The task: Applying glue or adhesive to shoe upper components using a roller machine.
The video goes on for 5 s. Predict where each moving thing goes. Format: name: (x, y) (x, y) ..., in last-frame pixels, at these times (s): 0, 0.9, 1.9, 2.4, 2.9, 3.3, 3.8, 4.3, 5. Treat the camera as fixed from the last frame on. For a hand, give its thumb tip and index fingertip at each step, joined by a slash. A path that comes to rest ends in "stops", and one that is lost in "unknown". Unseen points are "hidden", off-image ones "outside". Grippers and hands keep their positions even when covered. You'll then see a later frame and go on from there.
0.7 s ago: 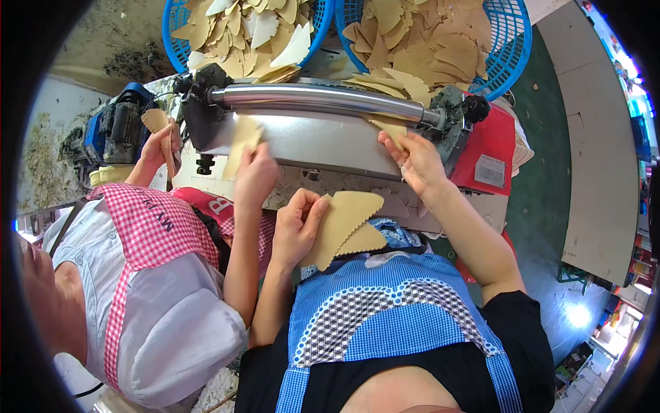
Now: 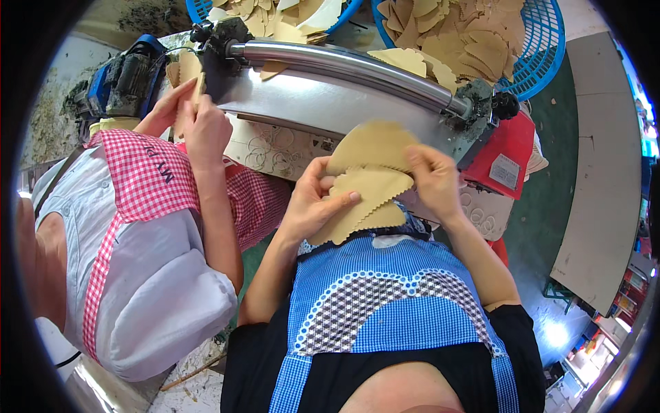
stack of serrated shoe pieces: (359, 204) (330, 203) (357, 190) (360, 186) (366, 192) (371, 189) (345, 209) (347, 203) (354, 202)
tan crescent-shaped shoe piece: hidden hidden (436, 40) (576, 90) (530, 119) hidden hidden hidden hidden
left hand: (357, 194)/(347, 168) (330, 193)/(324, 176) (347, 176)/(340, 165) (350, 171)/(343, 160) (354, 180)/(345, 167) (360, 176)/(351, 166) (332, 199)/(323, 189) (334, 194)/(327, 182) (340, 195)/(332, 183)
right hand: (411, 152)/(405, 167) (441, 103)/(428, 112) (457, 55)/(456, 52) (581, 95)/(580, 90) (539, 113)/(537, 114) (535, 58)/(528, 50) (424, 39)/(420, 31) (432, 60)/(433, 51) (432, 79)/(420, 63)

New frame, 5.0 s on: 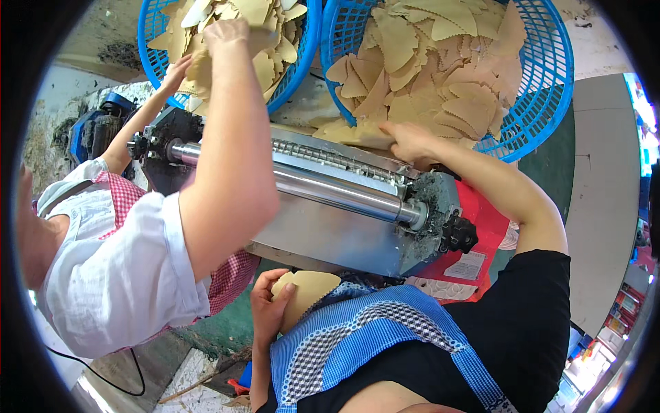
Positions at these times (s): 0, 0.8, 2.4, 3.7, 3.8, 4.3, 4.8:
stack of serrated shoe pieces: (305, 292) (302, 303) (321, 297) (297, 273) (302, 276) (310, 282) (314, 287)
tan fan-shaped shoe piece: hidden hidden hidden (345, 225) (361, 205) hidden hidden
left hand: (292, 287)/(285, 272) (286, 294)/(280, 286) (312, 293)/(311, 268) (291, 273)/(289, 254) (293, 273)/(292, 260) (308, 281)/(308, 268) (304, 289)/(305, 268)
right hand: (395, 148)/(384, 126) (484, 91)/(503, 82) (361, 267)/(361, 273) (380, 238)/(370, 237) (386, 222)/(374, 217) (335, 262)/(336, 274) (341, 260)/(342, 265)

